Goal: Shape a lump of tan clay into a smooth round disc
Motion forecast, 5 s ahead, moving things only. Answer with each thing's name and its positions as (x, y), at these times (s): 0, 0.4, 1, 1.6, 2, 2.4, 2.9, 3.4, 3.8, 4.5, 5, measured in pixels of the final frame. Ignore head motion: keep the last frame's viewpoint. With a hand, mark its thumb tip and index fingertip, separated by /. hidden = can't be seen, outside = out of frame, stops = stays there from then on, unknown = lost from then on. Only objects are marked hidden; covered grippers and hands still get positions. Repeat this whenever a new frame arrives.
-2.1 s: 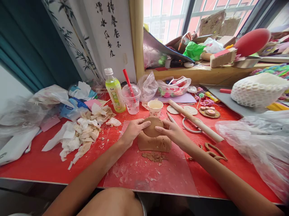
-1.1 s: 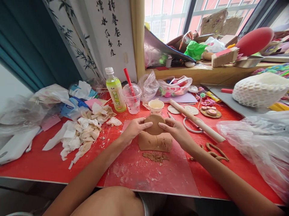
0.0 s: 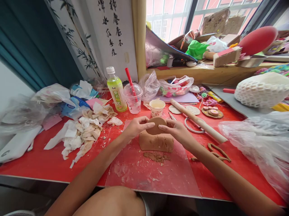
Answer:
round tan clay disc: (156, 125) (155, 125) (156, 127) (157, 123) (157, 125) (156, 127) (154, 126) (156, 126) (155, 131) (118, 133) (121, 126)
left hand: (156, 124)/(153, 126) (154, 121)/(154, 124) (155, 123)/(155, 120) (154, 120)/(154, 120) (157, 124)/(156, 122) (156, 123)/(155, 123) (152, 120)/(153, 121) (155, 122)/(154, 124) (149, 116)/(156, 122) unknown
right hand: (158, 126)/(156, 126) (158, 125)/(156, 123) (160, 124)/(157, 124) (160, 124)/(156, 122) (160, 124)/(156, 123) (159, 126)/(157, 123) (158, 127)/(155, 127) (159, 125)/(158, 126) (160, 127)/(157, 124) (115, 139)/(111, 99) (152, 107)/(149, 101)

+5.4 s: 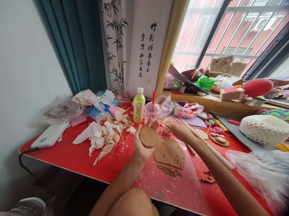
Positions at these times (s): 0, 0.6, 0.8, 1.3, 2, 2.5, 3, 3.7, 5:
round tan clay disc: (149, 137) (148, 136) (148, 137) (152, 138) (153, 140) (153, 139) (155, 140) (156, 142) (151, 139)
left hand: (142, 124)/(151, 119) (143, 124)/(153, 119) (141, 123)/(152, 118) (145, 125)/(157, 121) (147, 125)/(160, 121) (144, 125)/(157, 120) (146, 126)/(158, 122) (146, 126)/(160, 120) (141, 126)/(152, 119)
right hand: (168, 126)/(164, 128) (151, 151)/(143, 138) (152, 145)/(144, 137) (154, 154)/(147, 142) (156, 149)/(151, 135) (154, 155)/(149, 141) (150, 168)/(147, 147) (180, 139)/(179, 124) (169, 148)/(163, 135)

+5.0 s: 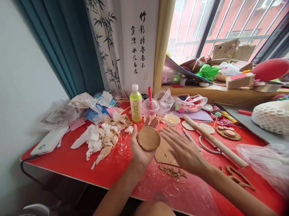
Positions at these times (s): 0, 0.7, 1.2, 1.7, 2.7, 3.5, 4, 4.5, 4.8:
round tan clay disc: (149, 139) (147, 138) (149, 139) (151, 140) hidden (157, 143) (156, 143) (158, 145) (159, 145)
right hand: (169, 147)/(160, 134) (166, 162)/(158, 147) (165, 164)/(156, 150) (166, 161)/(157, 147) (153, 173)/(149, 147) (155, 166)/(150, 145) (158, 172)/(151, 146) (164, 175)/(156, 148) (165, 156)/(169, 131)

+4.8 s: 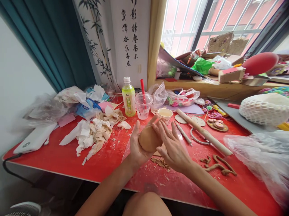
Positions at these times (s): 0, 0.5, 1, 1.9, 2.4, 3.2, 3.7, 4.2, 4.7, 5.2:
round tan clay disc: (150, 139) (152, 139) (146, 136) (140, 132) (144, 135) (153, 140) (153, 141) (154, 142) (154, 143) (151, 139)
left hand: (140, 121)/(156, 116) (141, 122)/(157, 117) (134, 119)/(149, 111) (128, 117)/(141, 108) (134, 118)/(148, 111) (144, 122)/(161, 119) (146, 122)/(163, 121) unknown
right hand: (155, 149)/(159, 124) (148, 173)/(145, 142) (153, 149)/(158, 125) (148, 166)/(150, 138) (151, 158)/(152, 134) (158, 170)/(148, 147) (158, 154)/(154, 133) (151, 157)/(146, 142) (156, 148)/(155, 129) (161, 143)/(160, 126)

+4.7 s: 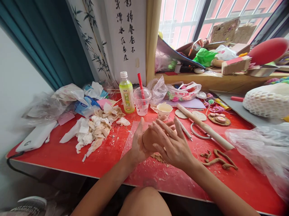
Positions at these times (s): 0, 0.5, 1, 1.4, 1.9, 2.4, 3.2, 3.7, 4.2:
round tan clay disc: (153, 139) (149, 135) (138, 128) (137, 128) (137, 128) (137, 128) stops
left hand: (145, 118)/(166, 116) (138, 116)/(156, 113) (126, 115)/(139, 106) (125, 114)/(139, 105) (126, 114)/(140, 105) (124, 114)/(141, 105) (123, 114)/(140, 106) (121, 113)/(138, 103) (120, 113)/(138, 102)
right hand: (154, 144)/(153, 125) (159, 139)/(158, 121) (152, 155)/(146, 137) (155, 148)/(153, 130) (154, 146)/(153, 129) (150, 155)/(144, 142) (149, 156)/(140, 146) (153, 153)/(145, 142) (156, 146)/(153, 134)

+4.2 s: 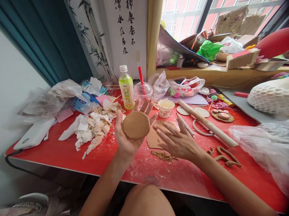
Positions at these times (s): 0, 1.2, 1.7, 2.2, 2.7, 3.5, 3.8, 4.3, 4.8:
round tan clay disc: (136, 125) hidden (169, 125) (168, 128) (154, 136) (142, 140) (142, 142) stops
left hand: (120, 109)/(139, 97) (173, 118)/(177, 106) (162, 119)/(162, 120) (163, 124)/(161, 127) (144, 103)/(160, 98) (127, 120)/(137, 109) stops
right hand: (158, 144)/(155, 131) (173, 135)/(157, 117) (178, 117)/(162, 115) (168, 124)/(162, 121) (156, 130)/(153, 118) (166, 107)/(161, 106) (166, 110)/(166, 97) (152, 148)/(142, 133) (153, 160)/(140, 139)

